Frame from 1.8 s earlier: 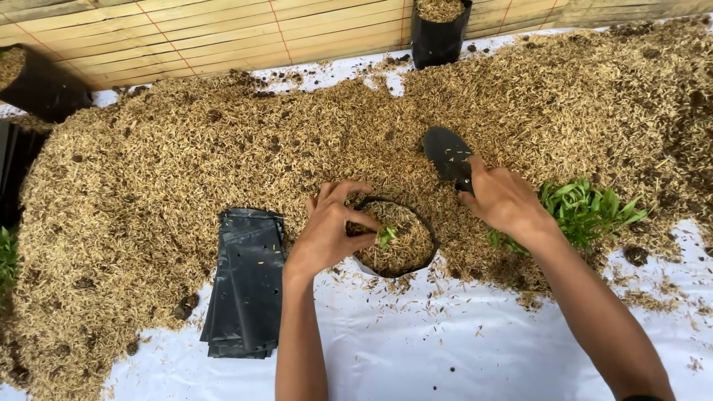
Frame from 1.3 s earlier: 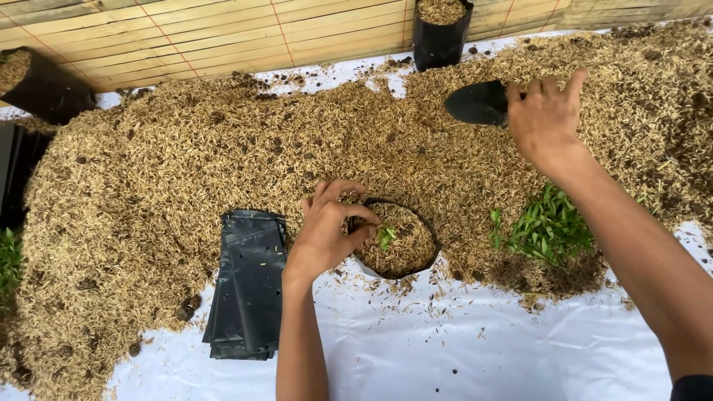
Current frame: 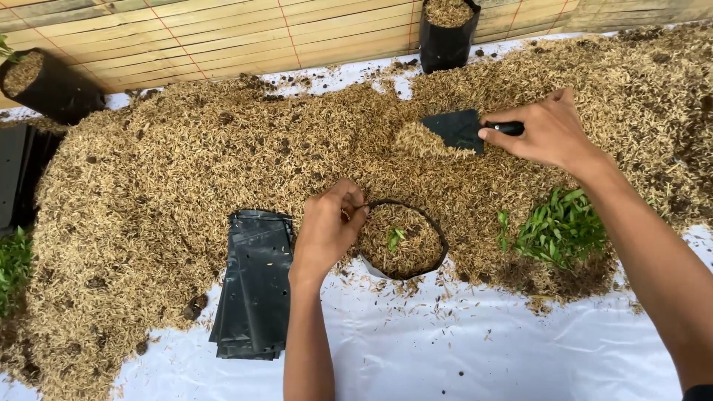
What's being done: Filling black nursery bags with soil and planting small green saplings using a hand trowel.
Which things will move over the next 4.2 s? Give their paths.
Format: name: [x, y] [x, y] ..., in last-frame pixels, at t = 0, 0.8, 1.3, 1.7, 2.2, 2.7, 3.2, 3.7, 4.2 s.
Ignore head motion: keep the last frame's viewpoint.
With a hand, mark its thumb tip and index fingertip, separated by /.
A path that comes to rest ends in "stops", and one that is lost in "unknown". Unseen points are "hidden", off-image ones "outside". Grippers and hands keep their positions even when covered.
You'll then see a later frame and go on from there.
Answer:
black hand trowel: [468, 130] [477, 123] [481, 118] [463, 132] [449, 140] [460, 139] [484, 193] [483, 222] [491, 119]
left hand: [358, 216]/[363, 206] [380, 222]/[381, 213] [373, 224]/[382, 217] [373, 218]/[379, 212] [376, 227]/[383, 216] [374, 225]/[381, 215] [372, 232]/[379, 214] [375, 229]/[383, 216] [381, 269]/[380, 219]
right hand: [481, 134]/[485, 119] [502, 117]/[505, 98] [500, 117]/[500, 109] [477, 130]/[475, 120] [459, 140]/[458, 129] [477, 143]/[477, 132] [506, 198]/[501, 179] [504, 222]/[527, 197] [515, 113]/[528, 102]

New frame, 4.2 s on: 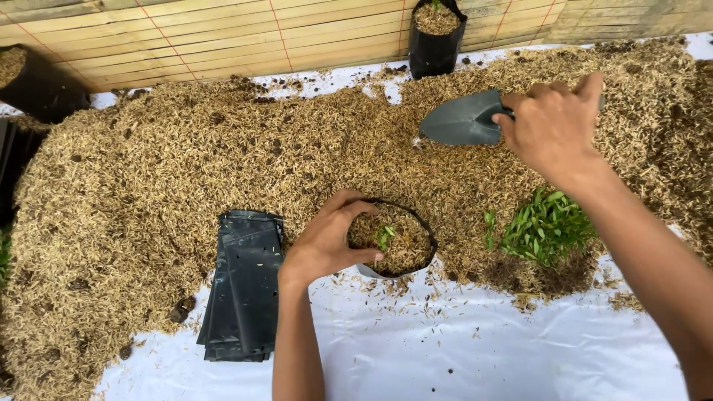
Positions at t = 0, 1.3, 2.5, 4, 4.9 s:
black hand trowel: [481, 118] [455, 119] [437, 143] [454, 163] [512, 195]
left hand: [375, 262]/[375, 213] [358, 212]/[369, 201] [352, 212]/[352, 192] [365, 226]/[379, 215] [373, 240]/[389, 229]
right hand: [504, 112]/[516, 102] [476, 113]/[472, 108] [460, 141]/[450, 126] [427, 188]/[420, 179] [456, 207]/[450, 205]

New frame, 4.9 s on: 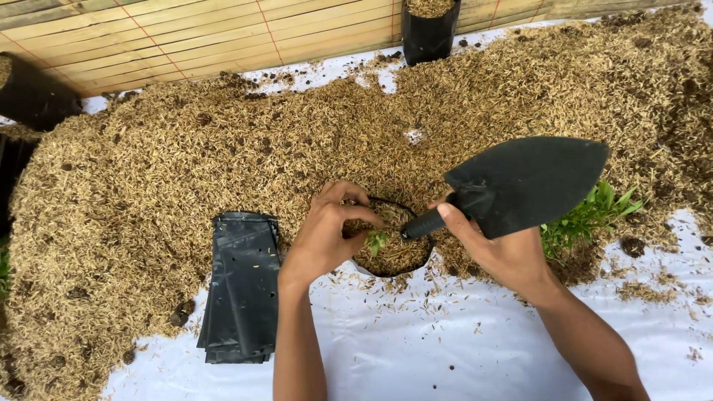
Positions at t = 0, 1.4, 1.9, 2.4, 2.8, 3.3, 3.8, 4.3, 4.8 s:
black hand trowel: [507, 192] [512, 195] [515, 194] [482, 199] [513, 201] [488, 197] [485, 172] [474, 172] [464, 176]
black nursery bag with soil and sapling: [389, 238] [388, 233] [401, 224] [399, 229] [398, 228] [399, 227] [402, 229] [401, 228] [398, 224]
left hand: [367, 241]/[382, 229] [396, 271]/[338, 214] [426, 256]/[356, 216] [422, 262]/[383, 206] [425, 259]/[395, 213] [422, 259]/[393, 215] [423, 261]/[397, 213] [419, 259]/[391, 229] [418, 261]/[343, 199]
right hand: [447, 207]/[442, 204] [436, 203]/[455, 232] [433, 211]/[457, 229] [417, 205]/[438, 230] [428, 204]/[446, 217] [413, 207]/[433, 224] [439, 183]/[437, 181] [435, 185]/[432, 172] [409, 193]/[408, 179]

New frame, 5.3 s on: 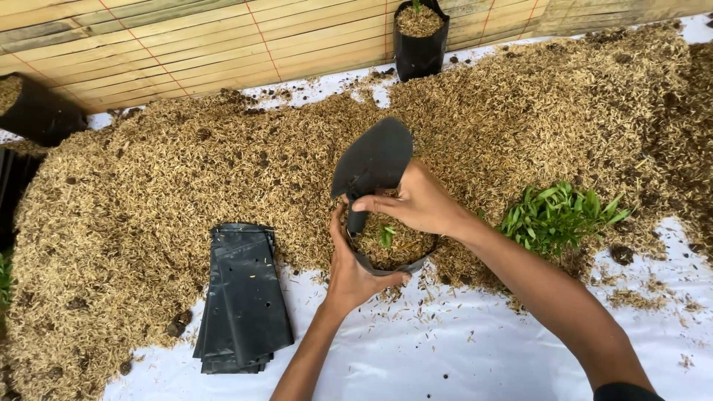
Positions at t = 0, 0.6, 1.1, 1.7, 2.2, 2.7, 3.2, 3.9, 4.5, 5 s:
black hand trowel: [370, 167] [384, 165] [424, 154] [489, 223] [466, 254] [487, 231] [495, 220] [458, 202] [431, 159] [463, 106]
left hand: [410, 273]/[341, 203] [409, 273]/[347, 203] [410, 272]/[349, 203] [416, 271]/[345, 206] [414, 275]/[346, 208] [417, 281]/[352, 208] [388, 263]/[385, 254] [385, 260]/[380, 253] [378, 255]/[379, 241] [380, 254]/[387, 229]
right hand: [362, 203]/[358, 189] [376, 210]/[369, 193] [403, 199]/[397, 180] [429, 235]/[434, 238] [407, 256]/[416, 235] [419, 242]/[438, 241] [421, 226]/[437, 228] [408, 212]/[427, 232] [407, 205]/[408, 181] [492, 126]/[490, 104]

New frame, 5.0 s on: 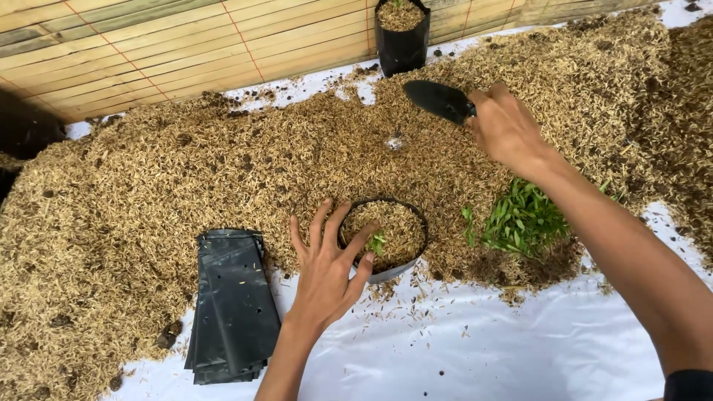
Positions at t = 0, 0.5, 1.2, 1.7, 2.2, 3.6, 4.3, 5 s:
black hand trowel: [448, 104] [419, 115] [446, 122] [466, 202] [465, 236] [412, 153] [372, 147] [449, 163]
left hand: [369, 256]/[375, 230] [368, 252]/[365, 210] [364, 251]/[360, 217] [372, 291]/[363, 277] [359, 288]/[362, 281] [391, 285]/[365, 223] [379, 285]/[340, 205] [382, 291]/[370, 255]
right hand: [476, 123]/[474, 101] [443, 128]/[442, 102] [458, 116]/[464, 106] [490, 195]/[490, 177] [485, 226]/[487, 213] [452, 166]/[446, 159] [363, 176]/[352, 169] [438, 191]/[428, 178]

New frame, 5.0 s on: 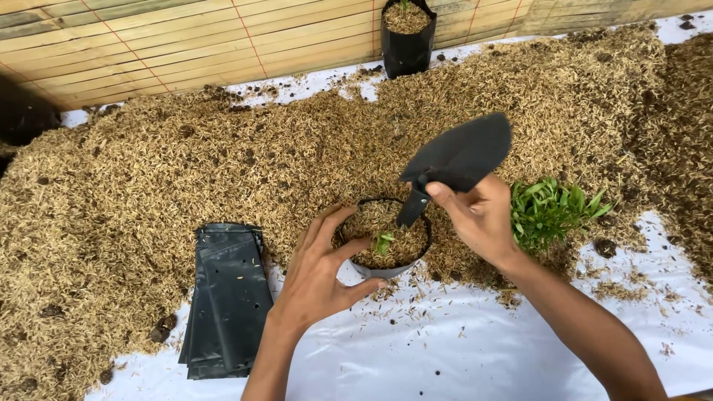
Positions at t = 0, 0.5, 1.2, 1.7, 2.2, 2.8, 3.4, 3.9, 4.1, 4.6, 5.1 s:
black hand trowel: [452, 160] [480, 201] [475, 188] [466, 171] [451, 186] [474, 187] [446, 233] [448, 245] [491, 237] [463, 209] [502, 147]
left hand: [382, 286]/[371, 250] [386, 286]/[376, 249] [390, 293]/[378, 250] [389, 289]/[366, 224] [386, 290]/[364, 227] [386, 288]/[365, 228] [376, 286]/[350, 205] [372, 280]/[345, 206] [374, 279]/[345, 206] [386, 277]/[345, 199] [385, 280]/[343, 200]
right hand: [440, 188]/[431, 175] [436, 226]/[441, 206] [438, 208]/[436, 193] [429, 188]/[431, 170] [418, 202]/[415, 191] [439, 205]/[435, 195] [409, 242]/[403, 220] [405, 243]/[398, 236] [437, 234]/[427, 225] [421, 209]/[412, 199] [455, 167]/[449, 165]

